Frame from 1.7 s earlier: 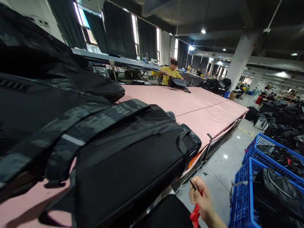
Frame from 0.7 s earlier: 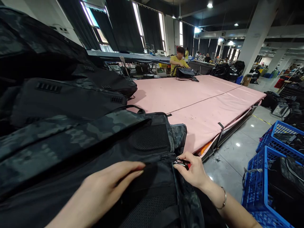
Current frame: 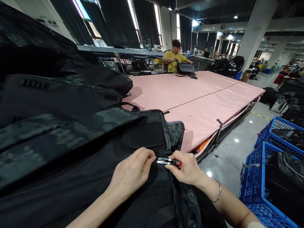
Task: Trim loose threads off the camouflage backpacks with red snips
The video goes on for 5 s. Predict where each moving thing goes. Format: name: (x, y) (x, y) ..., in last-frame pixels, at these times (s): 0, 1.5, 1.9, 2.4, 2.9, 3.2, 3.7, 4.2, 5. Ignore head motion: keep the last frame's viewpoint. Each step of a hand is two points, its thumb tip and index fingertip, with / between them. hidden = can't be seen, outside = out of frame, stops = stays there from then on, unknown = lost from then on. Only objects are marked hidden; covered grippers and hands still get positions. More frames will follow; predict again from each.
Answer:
red thread snips: (171, 163) (190, 190) (189, 188) (188, 188) (197, 190) (196, 181) (207, 158) (201, 171) (191, 180)
camouflage backpack with black back panel: (97, 168) (124, 163) (124, 164) (127, 163) (131, 164) (129, 165) (130, 161) (127, 151) (127, 156)
left hand: (153, 156)/(151, 162) (166, 170)/(162, 180) (171, 175)/(167, 184) (175, 179)/(171, 188) (174, 211)/(175, 200) (183, 190)/(175, 195) (178, 149)/(170, 152) (164, 168)/(166, 161) (167, 179)/(170, 171)
right hand: (166, 166)/(169, 164) (187, 194)/(188, 191) (186, 194)/(186, 190) (185, 194)/(186, 192) (187, 198)/(196, 190) (190, 184)/(196, 182) (200, 158)/(205, 160) (197, 170)/(198, 170) (187, 180)/(188, 181)

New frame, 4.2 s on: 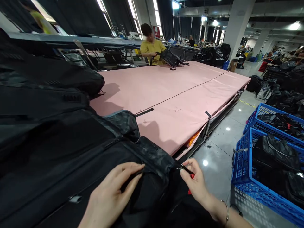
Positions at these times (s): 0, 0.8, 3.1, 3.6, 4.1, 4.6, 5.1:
red thread snips: (186, 170) (177, 181) hidden hidden (155, 221) outside outside
camouflage backpack with black back panel: (83, 168) (87, 173) hidden hidden (89, 174) stops
left hand: (140, 176)/(144, 168) (145, 188)/(149, 178) unknown
right hand: (181, 171)/(183, 169) (172, 181)/(173, 182) unknown

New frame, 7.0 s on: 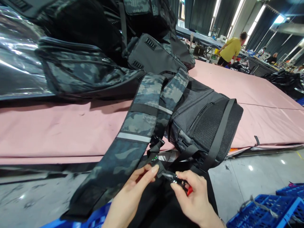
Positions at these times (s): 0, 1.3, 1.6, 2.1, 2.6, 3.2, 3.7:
red thread snips: (178, 181) (173, 181) (178, 177) (170, 161) (167, 175) stops
left hand: (160, 168)/(154, 173) (158, 170)/(153, 172) (155, 172)/(150, 176) (149, 175)/(147, 171) (144, 175)/(143, 171) (144, 177)/(142, 171) (140, 173)/(137, 171)
right hand: (173, 185)/(173, 181) (171, 187)/(172, 182) (165, 186)/(168, 174) (158, 163)/(163, 168) (163, 182)/(164, 171) (165, 179)/(164, 175) (165, 179)/(163, 176)

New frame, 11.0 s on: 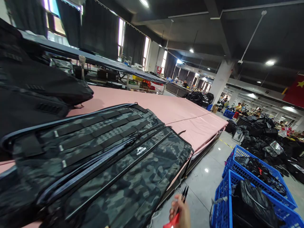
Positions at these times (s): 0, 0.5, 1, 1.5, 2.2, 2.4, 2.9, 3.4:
red thread snips: (182, 201) (192, 159) (188, 204) (187, 204) (193, 226) (193, 226) outside (189, 225)
camouflage backpack with black back panel: hidden hidden (104, 180) (124, 174) stops
right hand: (178, 189)/(171, 199) (188, 158)/(191, 164) (180, 203)/(185, 215) (181, 206)/(184, 218) outside/(191, 226) outside/(190, 226) outside outside

